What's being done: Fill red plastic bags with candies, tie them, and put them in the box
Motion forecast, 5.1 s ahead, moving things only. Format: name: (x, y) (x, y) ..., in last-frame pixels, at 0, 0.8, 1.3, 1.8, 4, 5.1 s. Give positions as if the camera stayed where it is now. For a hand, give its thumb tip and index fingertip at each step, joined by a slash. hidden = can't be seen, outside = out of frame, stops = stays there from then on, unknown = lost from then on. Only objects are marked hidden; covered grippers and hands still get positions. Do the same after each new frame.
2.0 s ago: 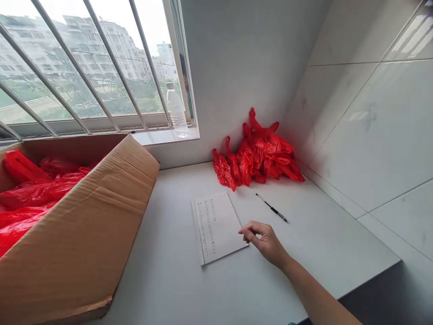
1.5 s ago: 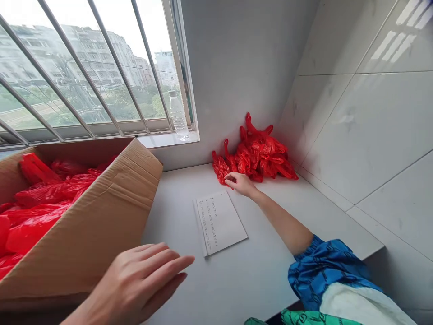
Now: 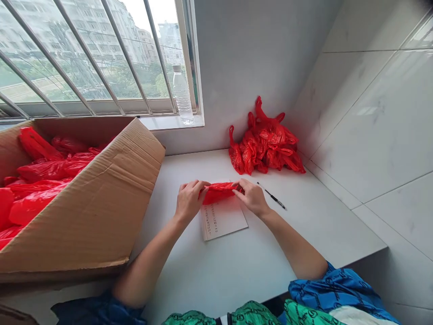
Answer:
red plastic bag of candies: (219, 192) (225, 195) (224, 196) (223, 194) (217, 197) (222, 201)
left hand: (208, 190)/(211, 189) (221, 201)/(224, 199) (210, 189)/(211, 192) (205, 192)/(211, 188) (170, 207)/(179, 215) (171, 204)/(181, 213)
right hand: (232, 192)/(231, 190) (229, 202)/(230, 200) (239, 192)/(234, 191) (254, 183)/(256, 186) unknown

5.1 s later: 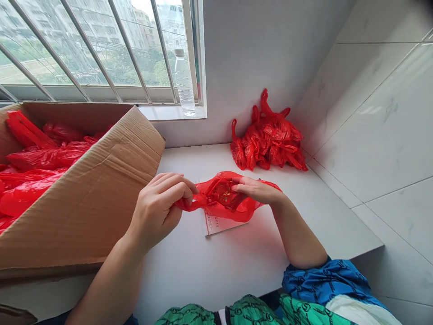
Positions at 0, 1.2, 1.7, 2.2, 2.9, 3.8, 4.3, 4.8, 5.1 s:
red plastic bag of candies: (227, 197) (225, 197) (223, 193) (224, 196) (221, 196) (226, 189) (215, 178) (210, 179) (213, 184)
left hand: (174, 199)/(185, 209) (175, 199)/(186, 210) (179, 200)/(189, 209) (173, 199)/(185, 209) (174, 200)/(185, 209) (164, 179)/(179, 160) (147, 142)/(137, 131) (195, 173)/(187, 158) (201, 154)/(206, 163)
right hand: (232, 187)/(219, 186) (234, 195)/(226, 192) (211, 204)/(206, 194) unknown

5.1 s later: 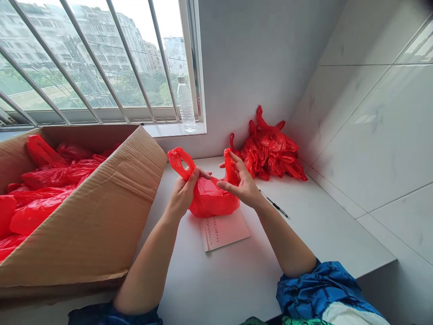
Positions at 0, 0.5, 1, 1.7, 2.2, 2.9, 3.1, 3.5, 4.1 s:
red plastic bag of candies: (213, 197) (218, 205) (216, 202) (211, 205) (211, 208) (213, 207) (212, 207) (213, 209) (217, 215)
left hand: (201, 169)/(206, 176) (222, 187)/(218, 193) (218, 182)/(218, 179) (207, 177)/(213, 175) (187, 189)/(186, 185) (213, 197)/(210, 185) (211, 199)/(207, 185) (212, 200)/(208, 189) (216, 206)/(212, 198)
right hand: (218, 182)/(228, 150) (221, 174)/(212, 168) (225, 182)/(221, 187) (221, 198)/(221, 198) (243, 227)/(245, 226) (210, 203)/(213, 182) (210, 205)/(213, 185) (211, 205)/(212, 189) (215, 212)/(215, 200)

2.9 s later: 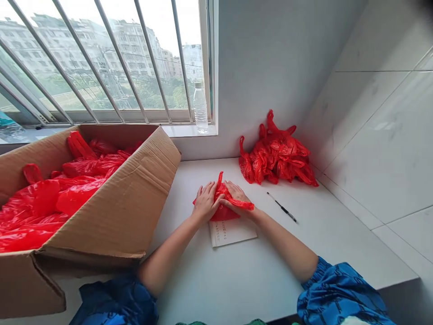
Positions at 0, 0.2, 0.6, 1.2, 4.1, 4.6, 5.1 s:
red plastic bag of candies: (222, 204) (221, 204) (221, 206) (225, 212) hidden hidden hidden
red plastic bag of candies: (283, 143) (283, 143) (283, 143) (283, 143) (283, 143) (283, 143) (271, 145)
left hand: (222, 194)/(219, 183) (220, 196)/(217, 183) (221, 197)/(217, 186) (224, 203)/(221, 196) unknown
right hand: (219, 200)/(222, 180) (219, 201)/(222, 183) (219, 201)/(221, 187) (223, 209)/(223, 198) (239, 212)/(240, 219) (278, 149)/(278, 147) (267, 154)/(269, 145)

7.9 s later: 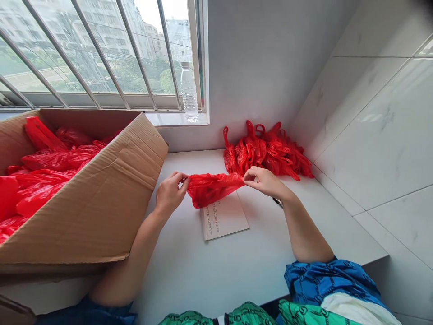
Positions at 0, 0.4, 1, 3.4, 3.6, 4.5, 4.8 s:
red plastic bag of candies: (212, 189) (214, 189) (213, 188) (218, 197) (218, 197) (220, 200) (220, 202)
left hand: (189, 180)/(192, 180) (205, 188)/(211, 173) (186, 174)/(192, 171) unknown
right hand: (244, 182)/(244, 184) (223, 188)/(225, 183) (253, 182)/(256, 187) (232, 188)/(229, 174) (233, 190)/(230, 176) (245, 172)/(256, 147) (248, 180)/(249, 174)

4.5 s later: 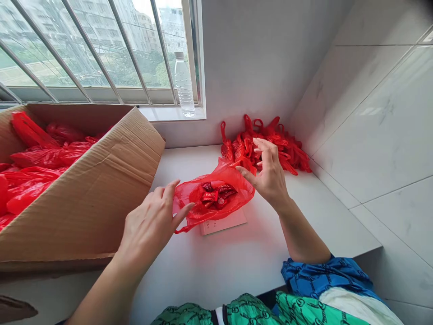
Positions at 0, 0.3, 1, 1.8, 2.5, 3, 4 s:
red plastic bag of candies: (214, 196) (214, 197) (220, 200) (210, 215) (216, 200) (215, 199) (218, 201)
left hand: (190, 204)/(178, 184) (181, 228)/(175, 196) (160, 143)/(150, 131) (199, 190)/(191, 173) (212, 176)/(213, 182) (214, 181)/(214, 175) (217, 185)/(213, 174)
right hand: (240, 168)/(252, 142) (244, 176)/(245, 170) (282, 156)/(279, 128) (224, 237)/(212, 190) unknown

